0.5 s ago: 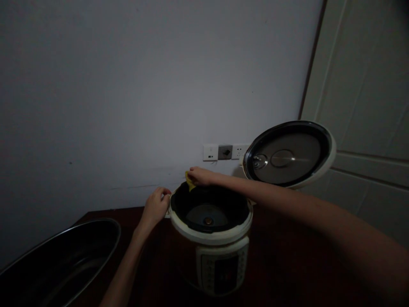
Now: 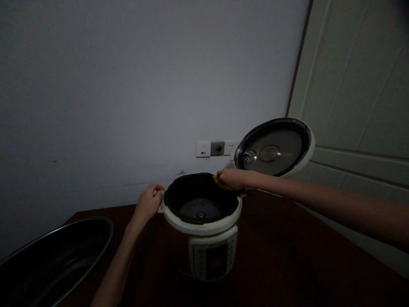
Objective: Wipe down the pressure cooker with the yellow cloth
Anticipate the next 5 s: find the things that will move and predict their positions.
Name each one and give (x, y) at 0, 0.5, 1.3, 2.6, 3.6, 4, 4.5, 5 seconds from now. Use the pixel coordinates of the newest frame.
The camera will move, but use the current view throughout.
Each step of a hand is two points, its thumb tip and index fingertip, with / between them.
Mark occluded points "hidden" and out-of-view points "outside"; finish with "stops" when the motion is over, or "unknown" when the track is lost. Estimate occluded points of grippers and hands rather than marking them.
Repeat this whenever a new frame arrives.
yellow cloth with black trim: (217, 178) (219, 189) (222, 218) (171, 193) (211, 172) (233, 177) (240, 185) (239, 221)
left hand: (160, 192)/(164, 191) (159, 192)/(163, 191) (223, 228)/(217, 203) (166, 204)/(170, 188) (211, 173)/(212, 176) (233, 179)/(233, 182) (250, 196)/(250, 193) (245, 239)/(248, 223)

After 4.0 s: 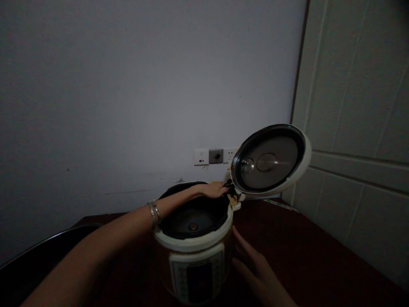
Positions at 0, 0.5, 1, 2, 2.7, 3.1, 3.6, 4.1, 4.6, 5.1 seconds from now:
yellow cloth with black trim: (229, 187) (231, 197) (217, 240) (150, 202) (147, 217) (150, 202) (148, 204) (144, 230) (190, 287) (214, 167)
left hand: (228, 190)/(229, 193) (240, 210)/(242, 206) (218, 262)/(228, 242) (150, 210)/(159, 201) (142, 232)/(152, 211) (149, 213)/(158, 198) (147, 214)/(156, 200) (135, 248)/(149, 234) (177, 251)/(194, 257) (143, 197)/(148, 193)
right hand: (232, 257)/(231, 228) (234, 254)/(229, 227) (260, 257)/(251, 248) (234, 260)/(231, 232) (234, 262)/(234, 230) (235, 263)/(233, 230) (234, 262)/(231, 230) (238, 260)/(234, 228) (209, 288)/(203, 228) (218, 166)/(219, 159)

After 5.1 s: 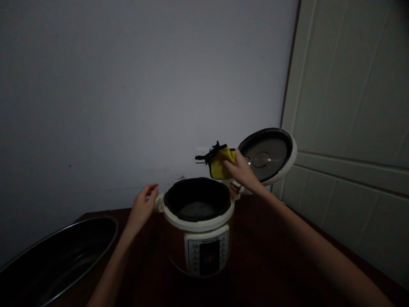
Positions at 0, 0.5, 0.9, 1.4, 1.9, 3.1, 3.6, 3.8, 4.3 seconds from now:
yellow cloth with black trim: (220, 162) (213, 175) (218, 179) (228, 190) (218, 178) (217, 180) (228, 191) (249, 198) (236, 207)
left hand: (158, 188)/(159, 186) (159, 191)/(165, 191) (159, 190)/(165, 191) (160, 191)/(165, 192) (160, 191)/(165, 192) (159, 191)/(165, 193) (160, 191)/(165, 193) (159, 192)/(166, 193) (161, 191)/(166, 198)
right hand: (224, 161)/(224, 156) (218, 181)/(217, 181) (227, 185)/(223, 185) (238, 196)/(231, 196) (225, 183)/(222, 182) (227, 186)/(222, 185) (238, 199)/(230, 197) (259, 207)/(242, 197) (238, 217)/(230, 199)

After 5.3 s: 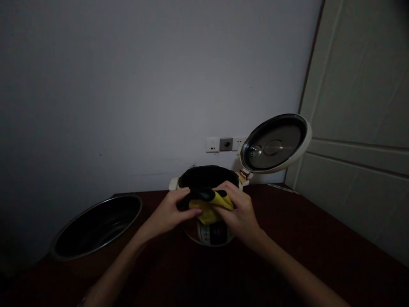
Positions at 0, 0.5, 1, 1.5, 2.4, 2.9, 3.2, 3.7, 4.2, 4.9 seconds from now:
yellow cloth with black trim: (207, 204) (163, 181) (179, 199) (212, 212) (253, 271) (263, 216) (228, 220) (219, 218) (202, 215) (215, 226)
left hand: (200, 211)/(203, 200) (162, 187)/(160, 180) (183, 212)/(187, 195) (218, 226)/(225, 211) (242, 249)/(247, 241) (169, 184)/(164, 177) (169, 184)/(167, 177) (176, 186)/(179, 180) stops
right hand: (211, 200)/(208, 197) (246, 202)/(240, 200) (258, 216)/(251, 212) (260, 223)/(254, 219) (252, 255)/(246, 252) (265, 228)/(265, 206) (236, 229)/(222, 217) (221, 230)/(206, 221) (199, 229)/(186, 221) (216, 240)/(200, 233)

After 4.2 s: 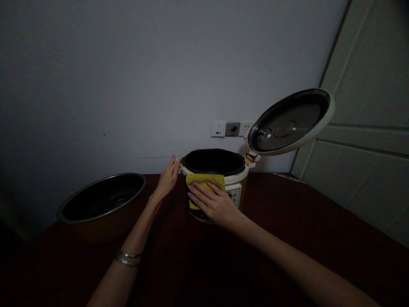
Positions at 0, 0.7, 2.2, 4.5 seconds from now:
yellow cloth with black trim: (204, 190) (217, 202) (220, 221) hidden
right hand: (201, 203)/(188, 195) (217, 216)/(201, 208) (227, 235)/(211, 232) unknown

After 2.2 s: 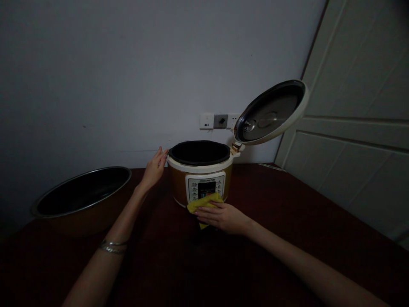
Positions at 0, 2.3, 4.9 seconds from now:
yellow cloth with black trim: (206, 208) hidden (230, 187)

